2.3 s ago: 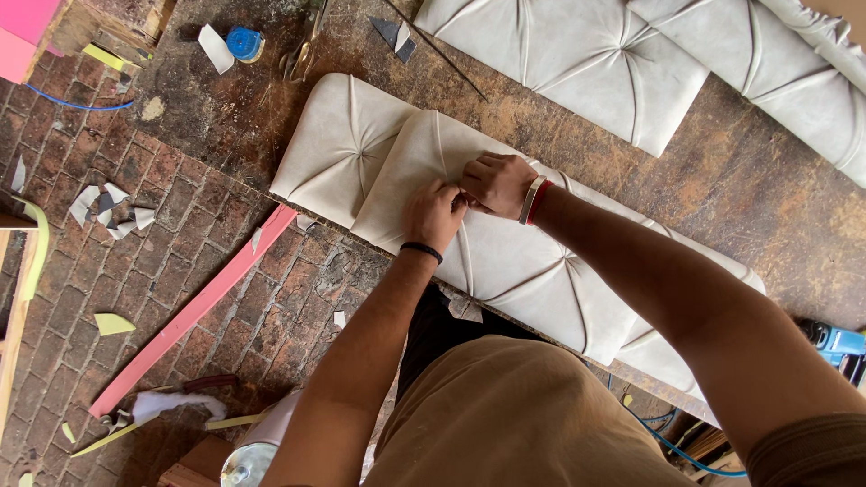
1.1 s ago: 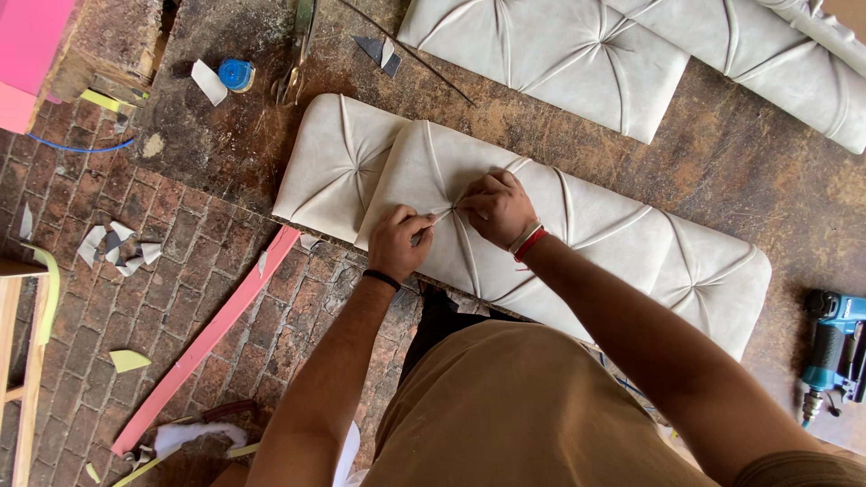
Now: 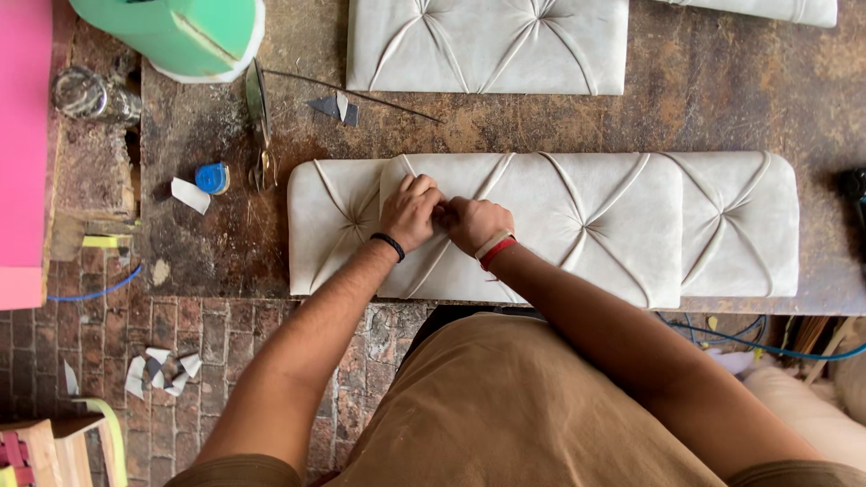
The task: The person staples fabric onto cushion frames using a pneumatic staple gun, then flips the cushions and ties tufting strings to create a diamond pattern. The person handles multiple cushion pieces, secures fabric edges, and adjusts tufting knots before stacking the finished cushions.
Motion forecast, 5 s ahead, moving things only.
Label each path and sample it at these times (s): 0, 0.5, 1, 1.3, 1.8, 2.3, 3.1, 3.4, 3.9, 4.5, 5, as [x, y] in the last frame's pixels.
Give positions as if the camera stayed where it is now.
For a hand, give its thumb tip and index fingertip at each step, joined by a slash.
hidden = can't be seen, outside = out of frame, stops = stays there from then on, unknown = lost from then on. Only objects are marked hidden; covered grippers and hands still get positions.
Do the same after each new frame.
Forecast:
left hand: [434, 207]/[435, 205] [438, 214]/[440, 213] [448, 223]/[431, 177] [493, 239]/[474, 184] [551, 176]/[533, 135] [541, 211]/[523, 154] [561, 259]/[573, 234] [579, 262]/[588, 259] [565, 242]/[558, 193] [540, 238]/[538, 200] [532, 240]/[530, 202]
right hand: [441, 215]/[452, 213] [445, 225]/[450, 218] [460, 223]/[466, 214] [558, 234]/[565, 214] [537, 251]/[541, 213] [598, 244]/[623, 196] [625, 296]/[631, 285] [621, 302]/[624, 295] [620, 228]/[621, 223] outside outside

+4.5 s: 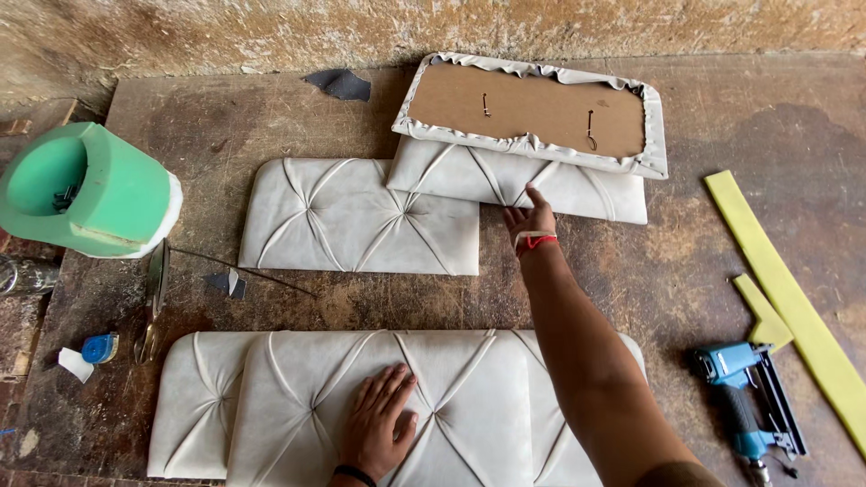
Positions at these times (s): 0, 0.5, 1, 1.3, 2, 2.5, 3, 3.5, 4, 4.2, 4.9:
white tufted cushion panel with brown backing: [530, 112] [530, 112] [537, 129] [600, 163] [387, 419] [358, 411] [338, 431] stops
left hand: [414, 414]/[411, 374] [410, 413]/[407, 374] [407, 406]/[408, 370] [405, 401]/[411, 370] [266, 431]/[264, 397] [246, 406]/[239, 385] [426, 436]/[410, 417] [405, 417]/[396, 413] [405, 414]/[391, 410] [408, 419]/[392, 400] [431, 406]/[440, 411]
right hand: [530, 179]/[523, 189] [521, 163]/[514, 170] [538, 140]/[534, 139] [623, 192]/[621, 193] outside [500, 449]/[538, 423] [435, 406]/[423, 390] [412, 406]/[407, 399] [410, 392]/[409, 392] [419, 385]/[426, 374] [438, 442]/[454, 437]

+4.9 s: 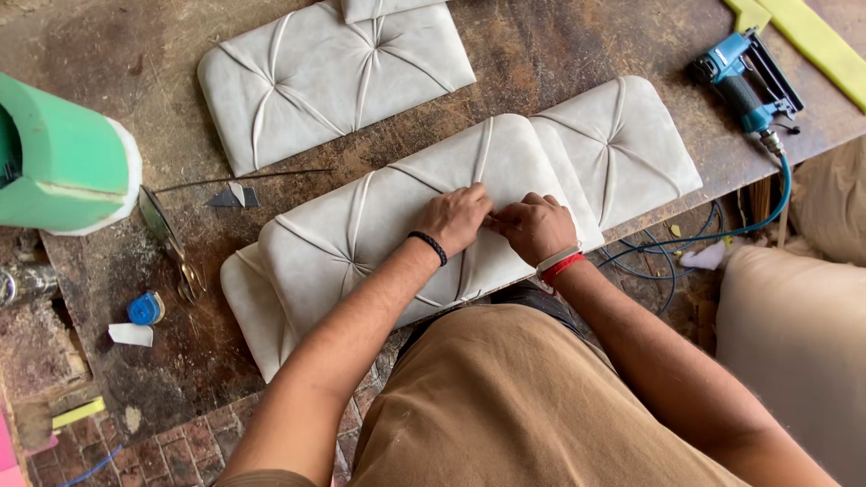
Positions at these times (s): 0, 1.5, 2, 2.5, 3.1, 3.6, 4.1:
left hand: [471, 209]/[480, 210] [356, 256]/[369, 254] [365, 247]/[368, 241] [356, 248]/[373, 248] [373, 255]/[369, 256] [417, 265]/[407, 241] [404, 231]/[358, 195]
right hand: [493, 224]/[504, 217] [379, 260]/[378, 251] [383, 264]/[392, 260] [383, 261]/[387, 255] [454, 307]/[455, 303] [473, 282]/[473, 268] [437, 241]/[443, 183]

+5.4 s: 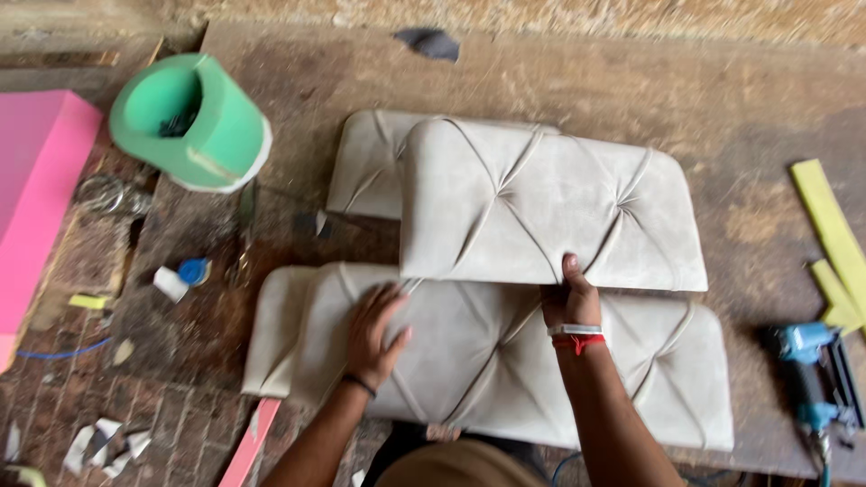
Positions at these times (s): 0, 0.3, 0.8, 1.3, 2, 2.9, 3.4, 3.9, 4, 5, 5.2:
white tufted cushion panel: [551, 206] [488, 318] [465, 352] [451, 358] stops
left hand: [409, 328]/[402, 296] [343, 322]/[349, 302] [338, 338]/[322, 319] [477, 380]/[478, 374] [499, 348]/[511, 353] [501, 381]/[488, 373] [492, 373]/[482, 371] [482, 374]/[475, 369] [476, 377]/[472, 372] [387, 340]/[397, 338] [399, 345]/[402, 336]
right hand: [571, 255]/[561, 244] [498, 369]/[500, 360] [464, 435]/[453, 436] [526, 376]/[545, 373] [516, 372]/[530, 371] [510, 369]/[504, 361] [507, 356]/[496, 351] [508, 356]/[506, 348] [508, 352]/[506, 345] [392, 352]/[413, 347] [398, 355]/[414, 345]

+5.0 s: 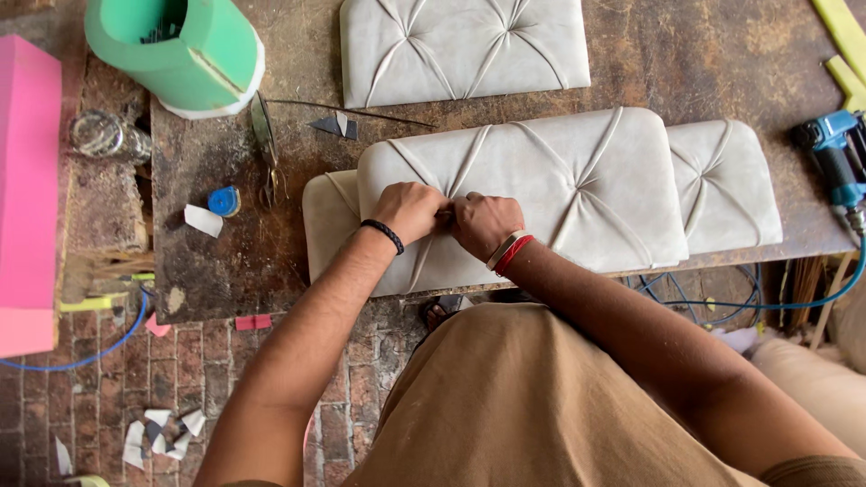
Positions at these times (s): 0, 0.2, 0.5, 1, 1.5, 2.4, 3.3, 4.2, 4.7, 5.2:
white tufted cushion panel: [463, 42] [463, 42] [463, 42] [463, 42] [463, 42] [463, 42] [440, 40] [519, 196] [528, 184] [528, 184]
left hand: [439, 214]/[447, 211] [451, 217]/[451, 208] [446, 228]/[445, 223] [422, 214]/[396, 175] [443, 218]/[411, 174] [498, 204]/[468, 150] [462, 192]/[443, 151] [354, 246]/[343, 226] [529, 229]/[532, 220] [584, 169]/[577, 168]
right hand: [447, 224]/[464, 217] [455, 222]/[468, 210] [472, 240]/[467, 226] [475, 215]/[488, 162] [496, 230]/[509, 174] [510, 190]/[524, 137] [524, 38]/[530, 59] [676, 194]/[673, 194] [642, 205]/[639, 190] [592, 148]/[582, 141]

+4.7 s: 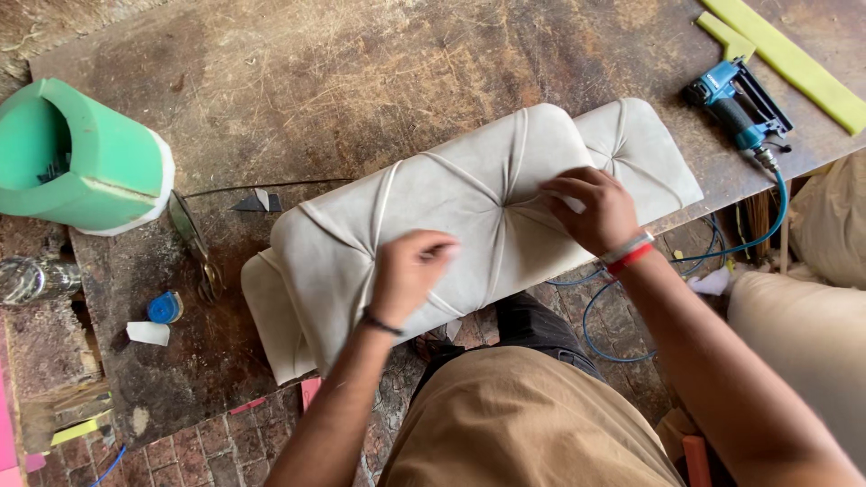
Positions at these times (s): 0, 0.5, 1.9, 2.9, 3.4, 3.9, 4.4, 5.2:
left hand: [453, 251]/[453, 242] [489, 180]/[483, 181] [470, 178]/[457, 181] [424, 208]/[424, 200] [371, 260]/[374, 251] [378, 253]/[388, 250] [385, 252]/[385, 251] [424, 256]/[415, 253]
right hand: [551, 199]/[544, 186] [492, 159]/[481, 155] [475, 172]/[460, 163] [470, 155]/[461, 155] [412, 262]/[402, 246] [396, 269]/[404, 264] [396, 271]/[417, 265] [425, 290]/[447, 278]

